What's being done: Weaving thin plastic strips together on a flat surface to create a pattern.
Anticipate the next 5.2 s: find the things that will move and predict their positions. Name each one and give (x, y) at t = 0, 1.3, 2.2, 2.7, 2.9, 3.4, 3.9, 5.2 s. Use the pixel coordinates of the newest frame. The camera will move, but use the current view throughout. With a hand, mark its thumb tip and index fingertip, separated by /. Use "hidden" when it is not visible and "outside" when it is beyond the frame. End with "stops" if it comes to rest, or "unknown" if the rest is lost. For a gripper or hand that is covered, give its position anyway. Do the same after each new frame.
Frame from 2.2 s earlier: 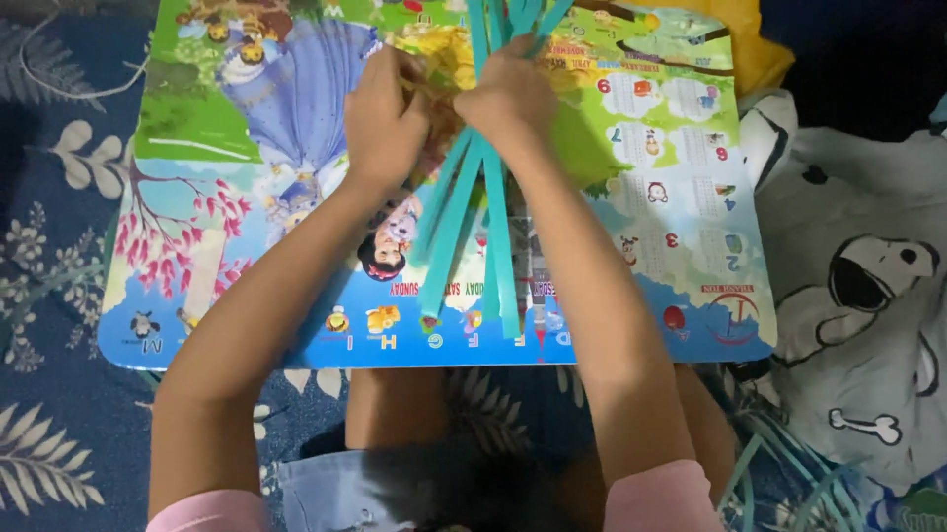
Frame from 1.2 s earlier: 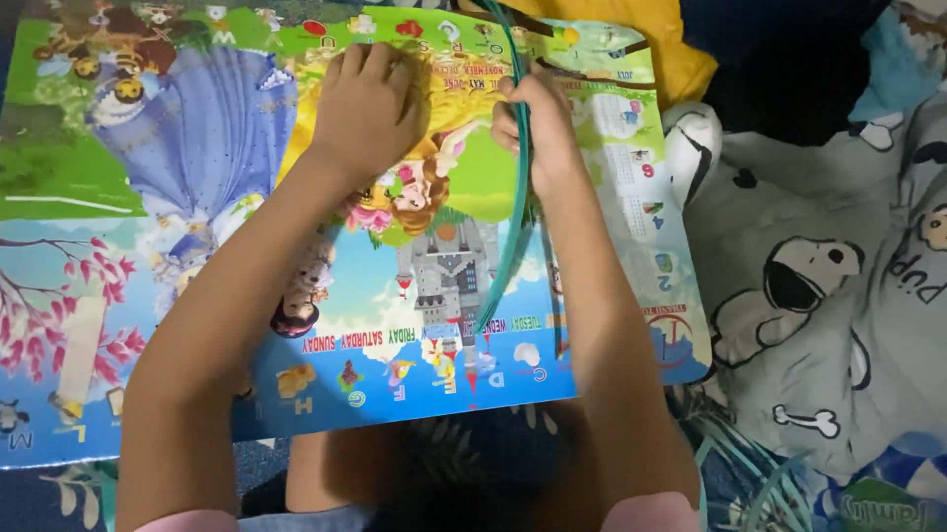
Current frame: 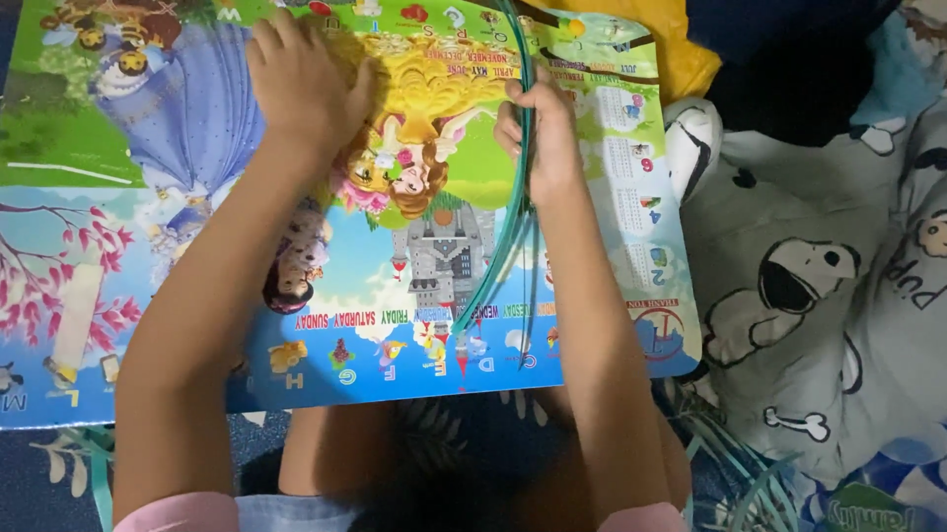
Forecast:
bundle of teal plastic strips: (525, 145) (521, 144) (520, 147) (516, 150) (516, 151) (516, 158) (513, 154) (480, 190)
left hand: (373, 58)/(304, 16) (285, 63)/(283, 44) (267, 55)/(279, 40) (264, 39)/(261, 19) (263, 32)/(261, 18) (280, 31)/(270, 13) (269, 36)/(256, 26) (380, 65)/(376, 44)
right hand: (512, 99)/(525, 84) (509, 104)/(522, 91) (505, 108)/(504, 59) (503, 110)/(500, 63) (503, 111)/(502, 75) (503, 114)/(502, 79) (497, 111)/(499, 59) (450, 125)/(468, 66)

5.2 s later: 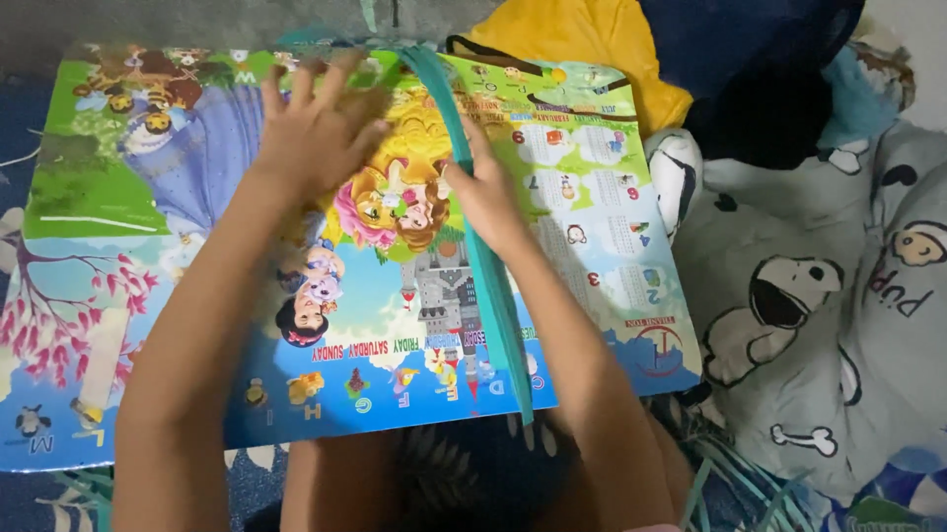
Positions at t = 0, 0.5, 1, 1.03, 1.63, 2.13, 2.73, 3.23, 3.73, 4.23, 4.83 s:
bundle of teal plastic strips: (478, 222) (475, 220) (517, 320) (525, 335) (492, 253) (488, 242) (485, 231) (479, 240) (484, 250) (497, 244) (495, 237)
right hand: (448, 165)/(462, 113) (445, 166)/(454, 111) (427, 179)/(428, 148) (423, 184)/(423, 153) (418, 198)/(420, 163) (445, 168)/(443, 158) (456, 166)/(467, 112) (466, 154)/(498, 107) (461, 162)/(472, 114) (450, 151)/(478, 107) (440, 164)/(437, 148)

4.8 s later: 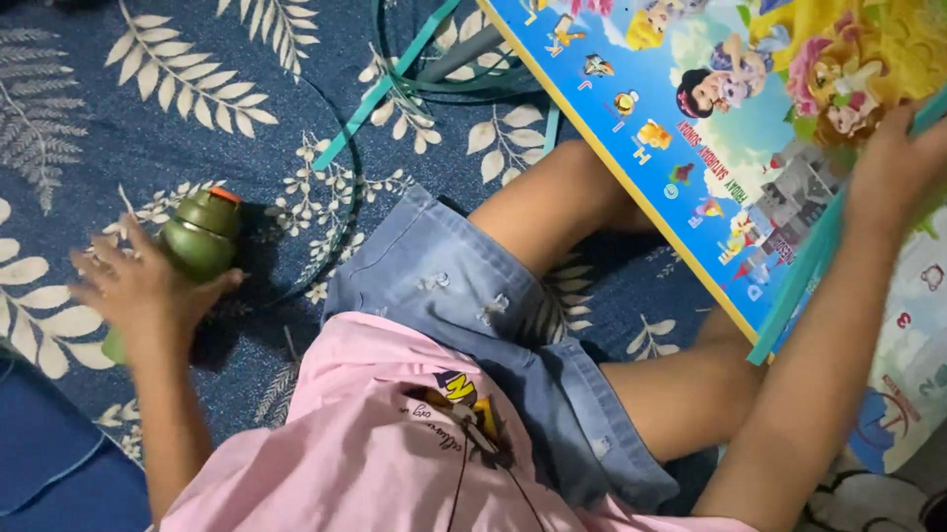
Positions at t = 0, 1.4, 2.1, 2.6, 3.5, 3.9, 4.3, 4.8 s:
bundle of teal plastic strips: (843, 214) outside outside outside outside (925, 66) outside outside
green water bottle: (180, 259) outside outside stops
teal plastic strip: hidden hidden hidden hidden (855, 165) (846, 182) (830, 194) (841, 215)
teal plastic strip: hidden hidden hidden hidden hidden hidden (851, 91) (875, 97)
left hand: (249, 275)/(138, 214) outside (922, 58)/outside outside (922, 24)/(891, 18) (881, 51)/outside (941, 98)/(932, 90) (932, 137)/outside
right hand: (909, 108)/(922, 94) outside outside (888, 96)/outside outside (935, 114)/(929, 111) (922, 139)/(935, 135) (923, 145)/outside

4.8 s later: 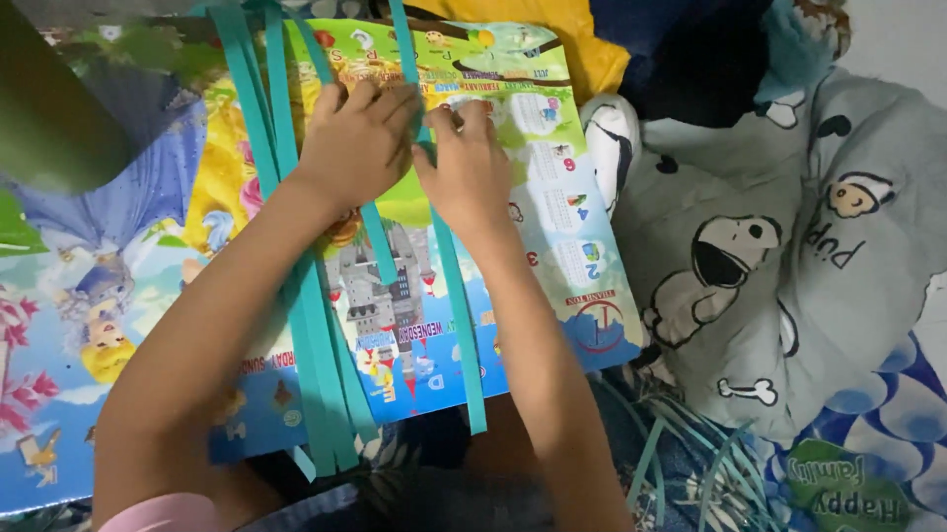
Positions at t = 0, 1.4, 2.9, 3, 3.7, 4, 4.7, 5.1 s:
teal plastic strip: (442, 229) (448, 224) (449, 225) (452, 223) (463, 223) (463, 235) (457, 234) (455, 226)
teal plastic strip: (352, 155) (370, 142) (408, 259) (406, 282) (401, 264) (428, 269) (414, 255) (409, 238)
left hand: (413, 140)/(420, 96) (337, 98)/(345, 79) (390, 255)/(379, 263) (394, 316)/(380, 302) (416, 310)/(386, 247) (445, 325)/(433, 255) (441, 283)/(425, 269) (390, 176)/(418, 189)
right hand: (417, 147)/(433, 129) (425, 148)/(421, 133) (451, 143)/(445, 152) (448, 138)/(433, 130) (436, 142)/(422, 120) (434, 144)/(424, 118) (429, 148)/(424, 116) (424, 147)/(431, 145)

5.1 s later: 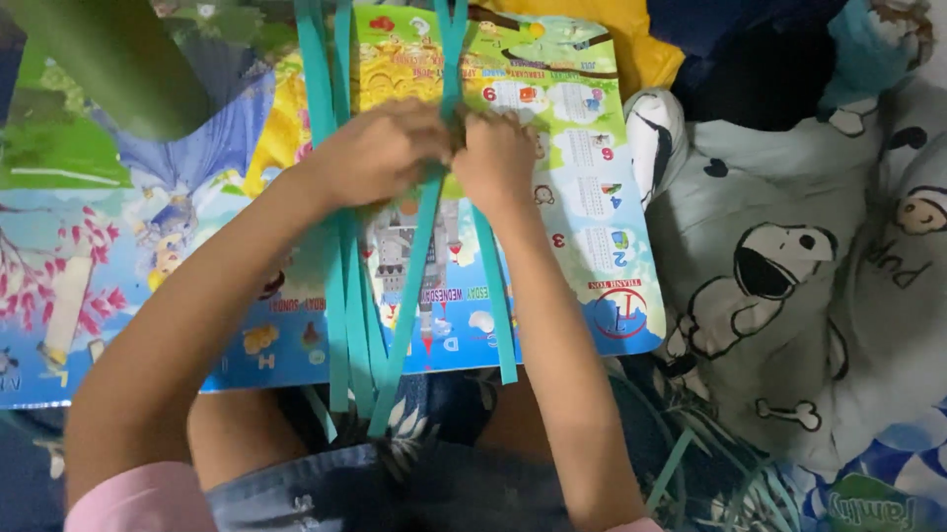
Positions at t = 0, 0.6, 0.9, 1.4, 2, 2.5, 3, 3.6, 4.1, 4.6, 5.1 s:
teal plastic strip: (478, 207) (460, 216) (464, 218) (461, 219) (472, 209) (470, 207) (470, 212) (474, 208) (475, 219) (473, 222) (471, 228)
teal plastic strip: (429, 207) (465, 223) (454, 229) (454, 231) (456, 226) (456, 231) (455, 229) (453, 234) stops
left hand: (417, 148)/(441, 161) (431, 77)/(418, 70) (447, 83)/(444, 35) (446, 77)/(426, 46) (440, 84)/(428, 42) (437, 86)/(437, 48) (435, 84)/(445, 57) (431, 83)/(450, 74) (433, 84)/(444, 79) (430, 83)/(445, 79) (430, 76)/(441, 80)
right hand: (454, 128)/(462, 128) (454, 131)/(462, 105) (461, 132)/(452, 100) (462, 131)/(450, 103) (465, 132)/(453, 106) (463, 129)/(454, 104) (460, 130)/(450, 95) (458, 117)/(443, 96) (424, 127)/(437, 109) (432, 123)/(437, 113) (433, 130)/(443, 123)

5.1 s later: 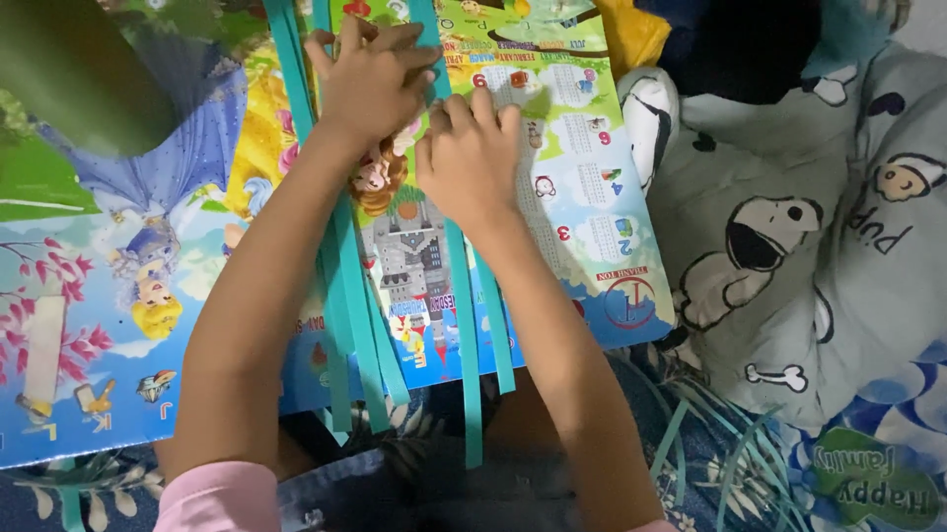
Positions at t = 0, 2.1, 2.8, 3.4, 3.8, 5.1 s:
green water bottle: (89, 74) (436, 4) outside outside (435, 17) (435, 17)
teal plastic strip: (475, 229) (482, 261) (475, 252) (465, 205) stops
teal plastic strip: (456, 239) (468, 268) (464, 253) (454, 223) stops
left hand: (420, 66)/(431, 69) outside outside unknown
right hand: (433, 130)/(442, 120) (433, 138)/(443, 123) (435, 123)/(445, 91) (496, 98)/(503, 93) (493, 94)/(496, 87) (488, 116)/(497, 99)

